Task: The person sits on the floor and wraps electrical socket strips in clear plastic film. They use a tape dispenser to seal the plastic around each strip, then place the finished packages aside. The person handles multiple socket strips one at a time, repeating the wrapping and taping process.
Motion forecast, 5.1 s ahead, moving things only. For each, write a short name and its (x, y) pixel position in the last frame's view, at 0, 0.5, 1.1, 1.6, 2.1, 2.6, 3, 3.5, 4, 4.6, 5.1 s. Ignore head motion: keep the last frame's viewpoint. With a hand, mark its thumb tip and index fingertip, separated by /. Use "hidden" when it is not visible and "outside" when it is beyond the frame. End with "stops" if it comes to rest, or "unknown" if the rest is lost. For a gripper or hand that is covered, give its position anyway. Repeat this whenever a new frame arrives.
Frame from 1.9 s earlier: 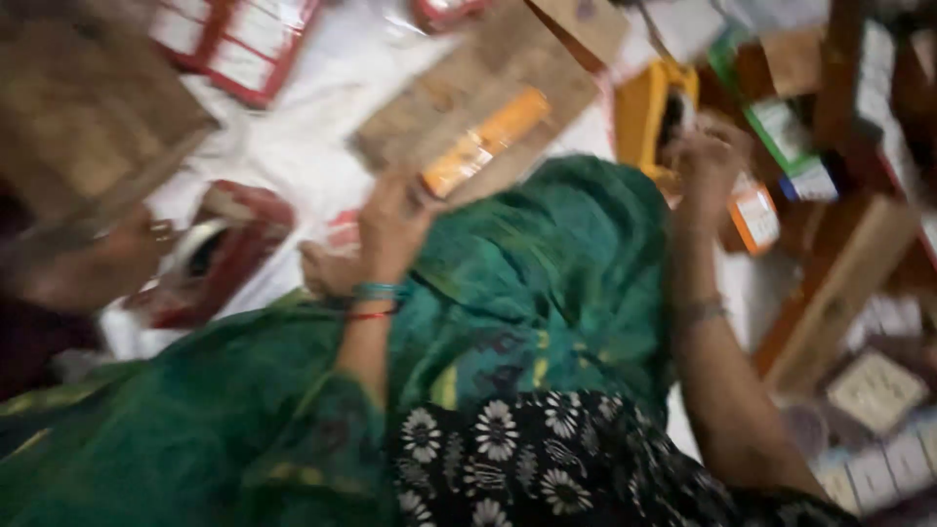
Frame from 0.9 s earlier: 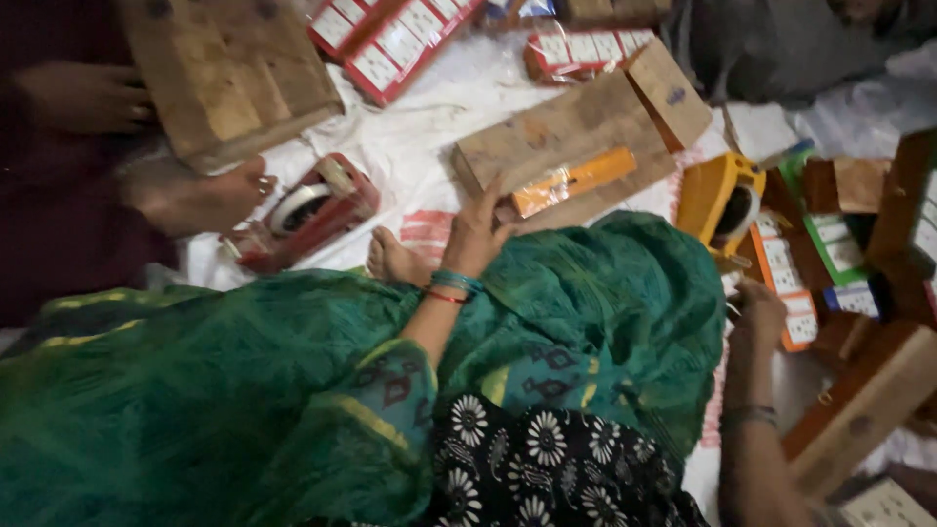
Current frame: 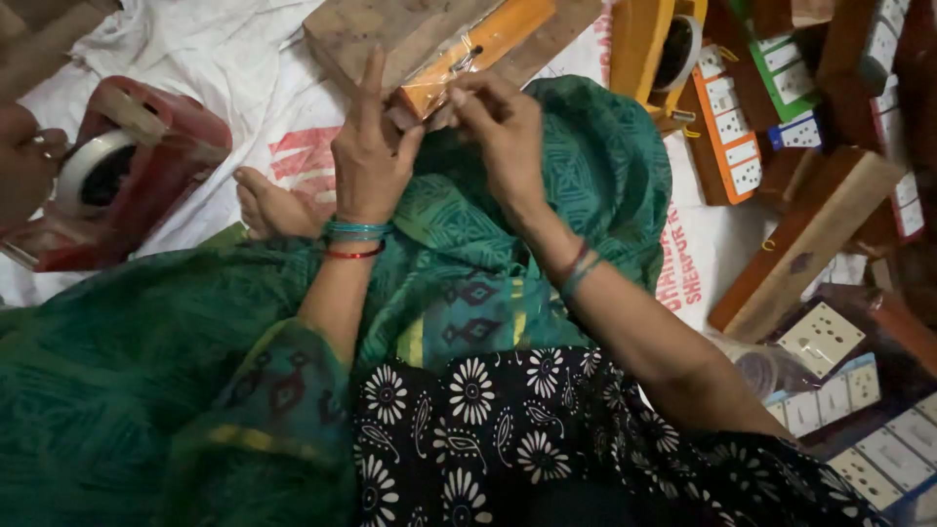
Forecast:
plastic-wrapped orange socket strip with blue face: (474, 56) (476, 52) (495, 70) (456, 68) (447, 90) (411, 89) (423, 86) (421, 45) (404, 33) (378, 92) (410, 85)
left hand: (415, 126)/(372, 54) (422, 124)/(422, 81) (452, 123)/(461, 78) (437, 55)/outside (377, 29)/(380, 6) (371, 47)/(362, 61) (388, 57)/(378, 52) (388, 34)/(383, 29) (373, 14)/(361, 2) (389, 85)/(342, 24) (414, 113)/(384, 38)
right hand: (461, 95)/(455, 93) (441, 117)/(460, 97) (519, 73)/(504, 74) (456, 126)/(457, 82) (454, 137)/(452, 96) (417, 128)/(415, 73) (421, 125)/(418, 73) (424, 59)/outside (403, 52)/(391, 13) (364, 71)/(360, 29) (393, 25)/(397, 30)

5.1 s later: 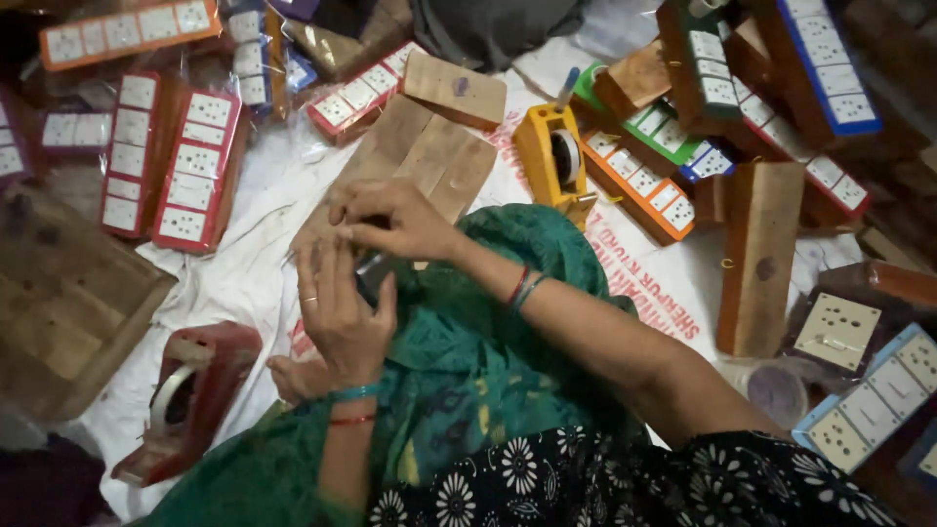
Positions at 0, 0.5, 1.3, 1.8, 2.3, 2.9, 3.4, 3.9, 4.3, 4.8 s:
plastic-wrapped orange socket strip with blue face: (372, 266) (389, 240) (407, 248) (421, 256) (416, 269) (427, 255) (399, 228) (396, 252) (411, 225) (428, 215)
left hand: (383, 281)/(343, 245) (392, 269)/(367, 245) (404, 277)/(386, 254) (394, 268)/(381, 243) (417, 270)/(349, 229) (399, 264)/(395, 238) (396, 257)/(343, 227) (360, 223)/(352, 218) (405, 249)/(383, 224) (432, 241)/(412, 221)
right hand: (346, 236)/(352, 236) (601, 141)/(600, 143) (599, 202)/(597, 210) (596, 172)/(598, 178) (417, 263)/(437, 262) (421, 238)/(441, 201) (435, 235)/(442, 194) (408, 260)/(402, 216) (449, 180)/(441, 172) (624, 163)/(627, 159)

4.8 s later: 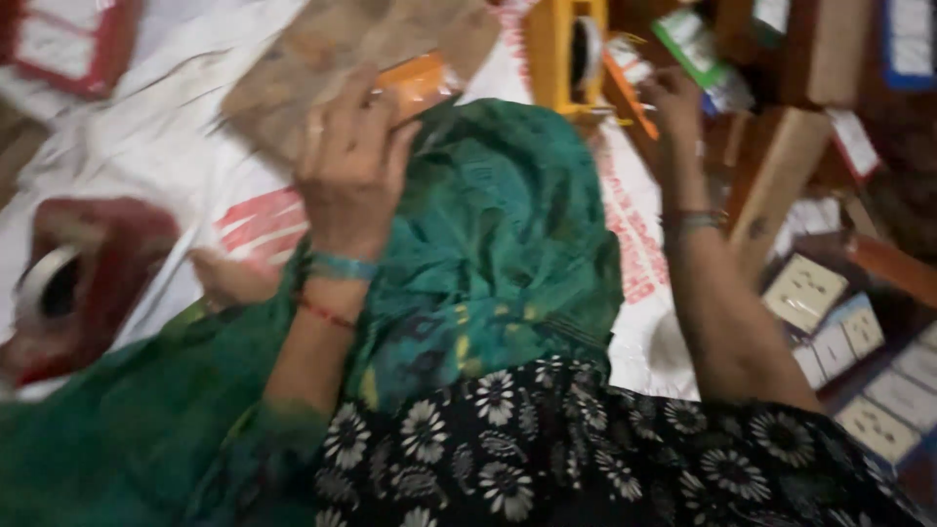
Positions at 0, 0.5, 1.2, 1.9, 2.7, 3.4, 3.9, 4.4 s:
plastic-wrapped orange socket strip with blue face: (408, 88) (449, 115) (425, 118) (439, 138) (434, 112) (455, 92) (464, 107) (425, 116)
left hand: (409, 125)/(387, 91) (452, 149)/(447, 105) (462, 143)/(443, 104) (462, 146)/(423, 87) (404, 121)/(402, 76) (428, 196)/(382, 121) (405, 238)/(389, 132) (289, 216)/(221, 63)
right hand: (637, 77)/(640, 74) (582, 84)/(581, 88) (581, 119)/(579, 120) (502, 104)/(493, 100) (451, 111)/(479, 84) (415, 158)/(471, 80) (504, 110)/(471, 88) (461, 125)/(420, 116)

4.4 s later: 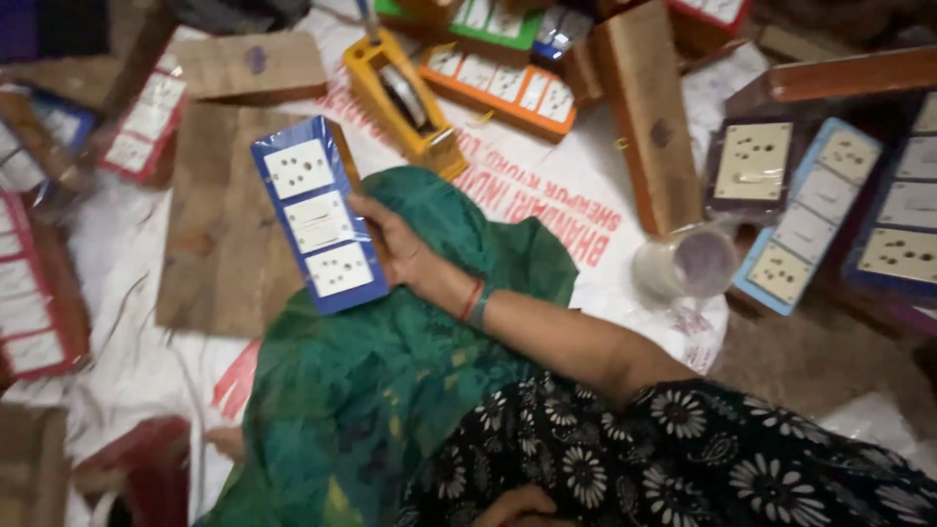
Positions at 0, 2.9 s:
left hand: (124, 458)/outside outside
right hand: (352, 202)/(317, 216) (287, 196)/(261, 179)

